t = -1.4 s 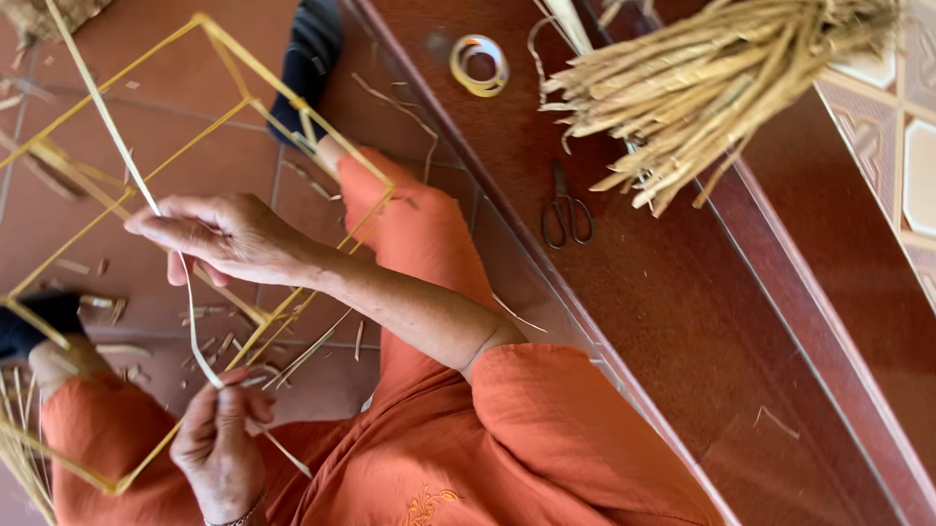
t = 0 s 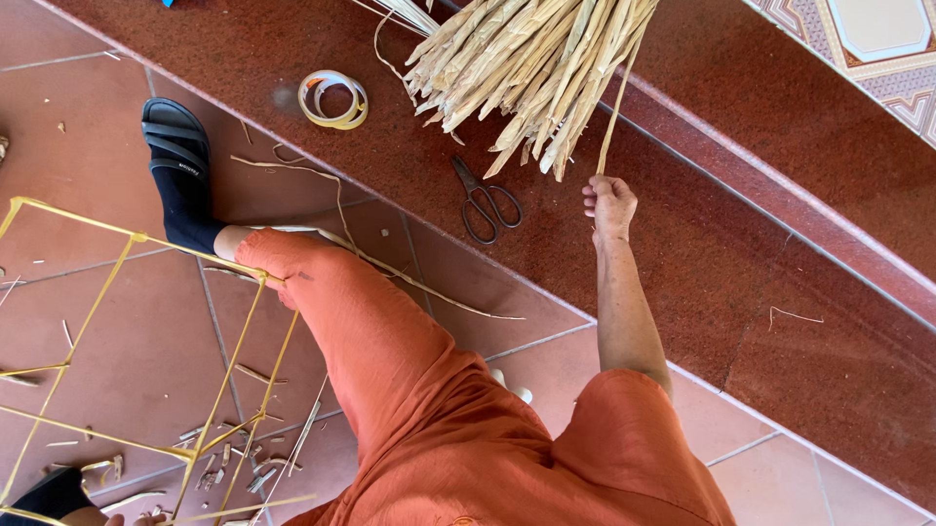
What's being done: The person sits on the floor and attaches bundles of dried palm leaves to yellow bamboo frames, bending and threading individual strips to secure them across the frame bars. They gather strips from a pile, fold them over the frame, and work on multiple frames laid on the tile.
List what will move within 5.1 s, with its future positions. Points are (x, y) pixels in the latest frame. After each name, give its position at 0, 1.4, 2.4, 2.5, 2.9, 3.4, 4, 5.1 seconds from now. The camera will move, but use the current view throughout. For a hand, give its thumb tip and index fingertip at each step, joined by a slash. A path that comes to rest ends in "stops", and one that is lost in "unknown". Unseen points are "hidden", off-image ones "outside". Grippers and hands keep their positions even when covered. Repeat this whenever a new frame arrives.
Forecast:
yellow box-shaped frame: (124, 373) (124, 373) (124, 373) (124, 373) (124, 373) (124, 373) (124, 373) (103, 376)
wide tan dried leaf strip: (617, 102) (310, 342) (326, 400) (330, 400) (312, 393) (308, 383) (277, 412) (242, 479)
right hand: (592, 174)/(587, 176) (361, 471)/(336, 462) (333, 380)/(334, 387) (336, 387)/(336, 393) (324, 382)/(322, 387) (320, 372)/(319, 375) (279, 423)/(272, 422) (245, 489)/(263, 487)

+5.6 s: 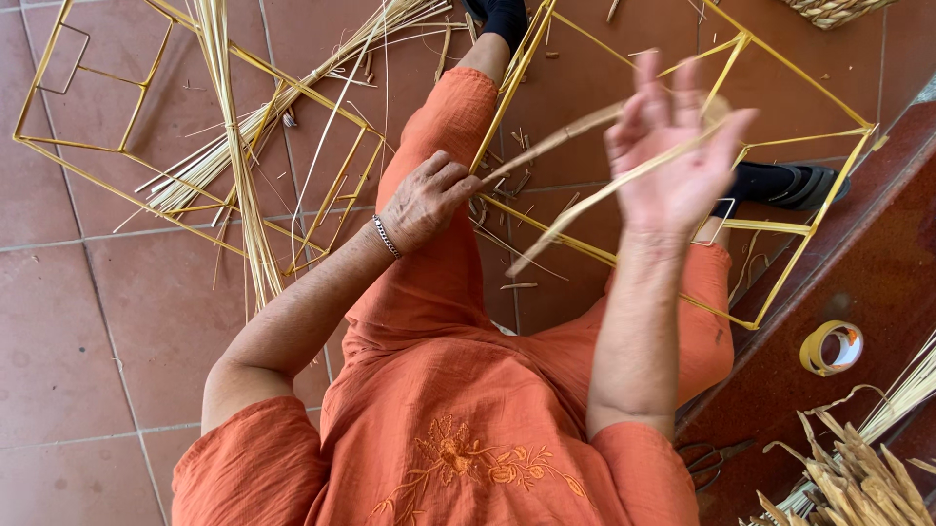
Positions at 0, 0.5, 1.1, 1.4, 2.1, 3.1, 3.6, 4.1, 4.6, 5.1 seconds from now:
wide tan dried leaf strip: (629, 110) (606, 143) (625, 140) (697, 108) (474, 241) (561, 119) (491, 247) (478, 263) (480, 266) (544, 200)
thin pale strip: (331, 120) (331, 120) (331, 120) (331, 120) (331, 120) (331, 120) (341, 107) (314, 99) (511, 99) (502, 98)
left hand: (462, 195)/(478, 180) (466, 194)/(477, 186) (460, 196)/(475, 182) (458, 200)/(484, 180) (453, 195)/(477, 158) (486, 201)/(488, 196) (326, 184)/(312, 193) (303, 77)/(310, 80) (509, 124)/(494, 119) (484, 163)/(468, 160)
right hand: (750, 115)/(674, 77) (476, 250)/(492, 218) (682, 174)/(617, 159) (819, 126)/(740, 76) (470, 261)/(471, 257) (484, 239)/(502, 205) (489, 274)/(486, 273) (474, 291)/(479, 286) (479, 292)/(480, 295) (566, 214)/(542, 226)

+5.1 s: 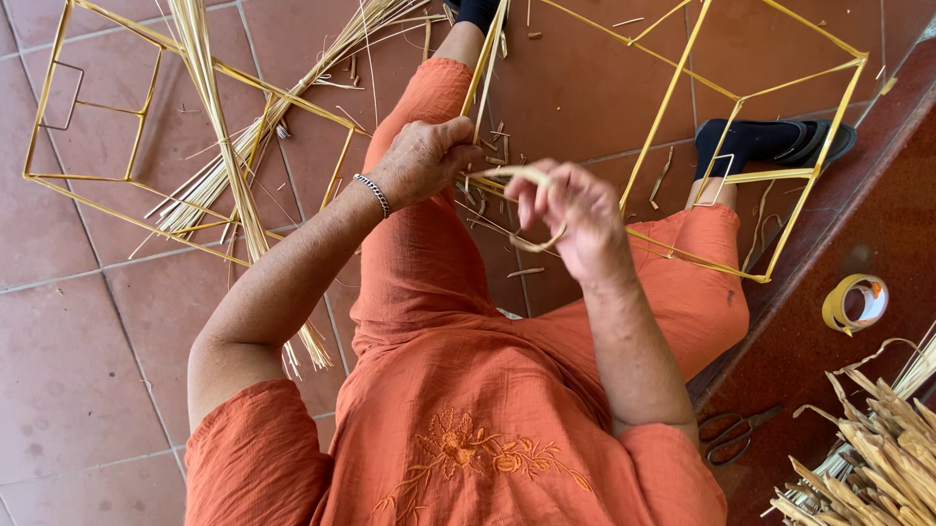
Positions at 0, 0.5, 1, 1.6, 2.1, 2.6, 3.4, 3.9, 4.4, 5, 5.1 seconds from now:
yellow box-shaped frame: (658, 110) (652, 112) (646, 116) (648, 101) (653, 93) (652, 95) (655, 92) (654, 94) (656, 90) stops
wide tan dried leaf strip: (538, 178) (551, 59) (706, 131) (717, 40) (600, 45) (473, 169) (617, 128) (701, 66) (494, 174) (716, 58) (721, 33)
thin pale strip: (486, 80) (455, 86) (507, 75) (531, 32) (556, 15) (530, 20) (542, 1) (626, 17) outside outside (672, 32)
left hand: (478, 151)/(462, 150) (467, 170)/(465, 153) (492, 106)/(494, 92) (488, 137)/(495, 134) (490, 134)/(491, 132) (493, 127)/(496, 124) (495, 149)/(500, 122) (493, 147)/(492, 141) (489, 149)/(506, 124) (500, 146)/(507, 131) (499, 148)/(504, 135)
right hand: (562, 190)/(539, 205) (710, 30)/(638, 7) (827, 113)/(763, 41) (906, 80)/(821, 32) (480, 184)/(487, 154) (476, 178)/(482, 167) (694, 133)/(658, 170) (774, 58)/(700, 36) (483, 197)/(476, 204) (746, 52)/(716, 58) (727, 63)/(701, 54)

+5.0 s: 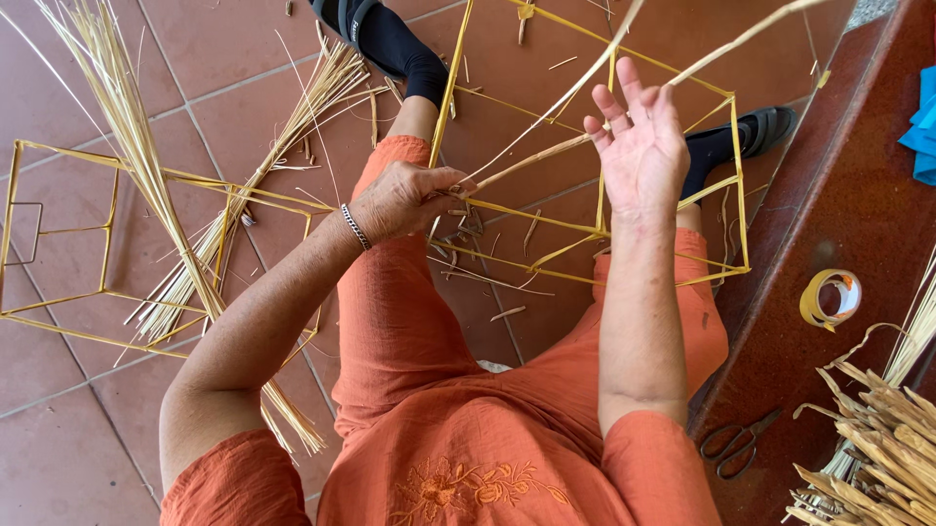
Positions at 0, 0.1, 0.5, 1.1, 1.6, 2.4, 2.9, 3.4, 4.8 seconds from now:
wide tan dried leaf strip: (643, 105) (644, 82) (462, 235) (588, 96) (475, 233) (501, 231) (498, 223) (483, 227) (483, 227)
thin pale strip: (570, 91) (586, 115) (494, 95) (477, 93) (481, 97) (459, 111) stops
bundle of thin pale strips: (175, 231) (175, 231) (175, 231) (175, 231) (175, 231) (211, 253) (221, 243) (315, 220) (233, 258)
left hand: (459, 205)/(464, 190) (459, 207)/(462, 194) (456, 204)/(462, 188) (465, 205)/(470, 191) (461, 203)/(473, 196) (249, 219)/(234, 215) (236, 241)/(230, 248) (339, 296)/(330, 296) (261, 281)/(244, 269)
right hand: (672, 93)/(645, 102) (657, 104)/(632, 98) (456, 250)/(458, 228) (625, 100)/(580, 93) (477, 243)/(477, 232) (503, 249)/(503, 251) (507, 245)/(513, 233) (375, 193)/(372, 183) outside

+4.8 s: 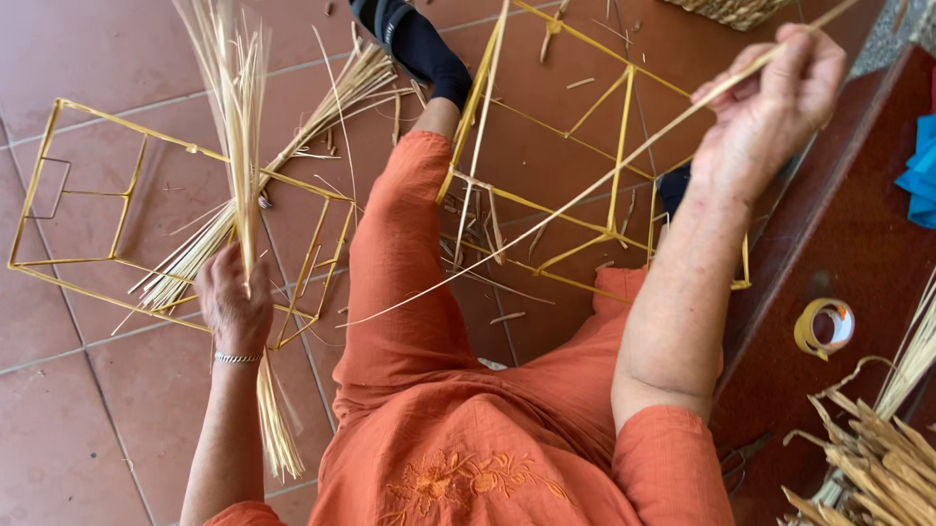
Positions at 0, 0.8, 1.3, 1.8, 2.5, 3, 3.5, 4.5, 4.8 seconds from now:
yellow box-shaped frame: (600, 153) (600, 153) (600, 153) (600, 153) (605, 156) (608, 173) (604, 165) stops
wide tan dried leaf strip: (494, 226) (492, 229) (507, 244) (556, 237) (572, 216) (604, 140) (527, 139) (446, 237) (454, 235)
thin pale strip: (486, 110) (486, 110) (486, 110) (486, 110) (502, 112) (494, 147) (490, 135) (483, 112) (489, 112)
thin pale strip: (614, 172) (397, 60) (486, 52) (466, 49) (451, 106) (442, 127) (438, 118) stops
bundle of thin pale strips: (246, 234) (259, 202) stops
left hand: (269, 261)/(254, 248) (413, 87)/(401, 75) (497, 118)/(486, 108) (478, 92)/(471, 76) (480, 159)/(472, 149) (476, 186)/(472, 157) (479, 187)/(484, 181) (466, 194)/(482, 170) (462, 199)/(483, 172)
right hand: (806, 31)/(787, 33) (504, 232)/(508, 224) (518, 257)/(519, 276) (572, 240)/(564, 264) (598, 218)/(578, 245) (643, 144)/(608, 166) (527, 207)/(508, 213) (454, 222)/(452, 219) (456, 223)/(455, 222)

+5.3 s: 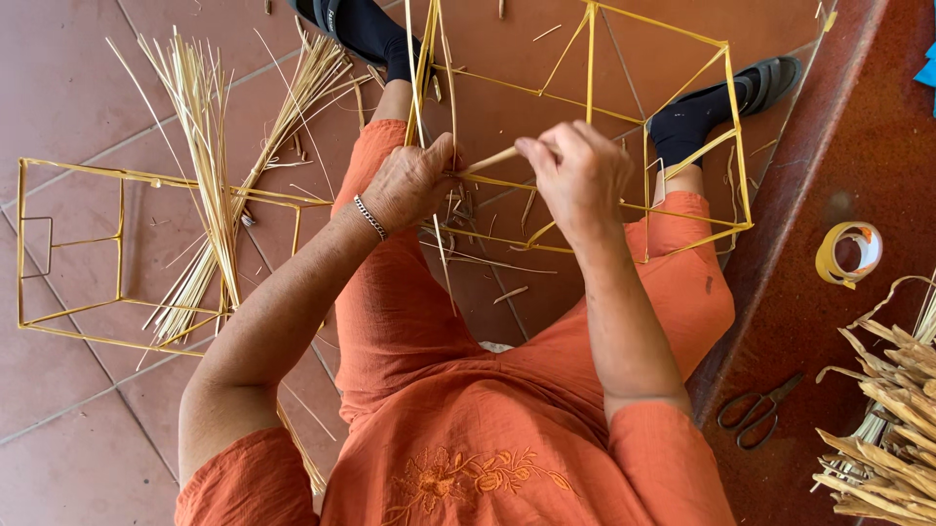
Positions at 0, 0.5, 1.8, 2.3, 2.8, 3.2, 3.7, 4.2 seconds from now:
wide tan dried leaf strip: (505, 155) (586, 128) (465, 204) (594, 136) (484, 198) (498, 202) (513, 196) (487, 175)
thin pale strip: (449, 80) (487, 84) (461, 76) (495, 67) (483, 72) (450, 78) stops
thin pale strip: (417, 102) (416, 98) (387, 97) (379, 98) (394, 109) (425, 116) stops
bundle of thin pale strips: (222, 234) (222, 234) (222, 234) (222, 234) (222, 234) (231, 231) (246, 237) (280, 240)
left hand: (460, 181)/(455, 160) (457, 186)/(462, 181) (463, 185)/(470, 154) (473, 186)/(475, 170) (462, 181)/(465, 148) (248, 207)/(245, 203) (273, 243)/(254, 255) (312, 282)/(307, 285)
right hand: (516, 146)/(542, 153) (483, 204)/(497, 193) (460, 236)/(464, 226) (497, 122)/(519, 105) (483, 219)/(490, 215) (487, 234)/(492, 233) (504, 231)/(509, 223) (429, 206)/(427, 199)

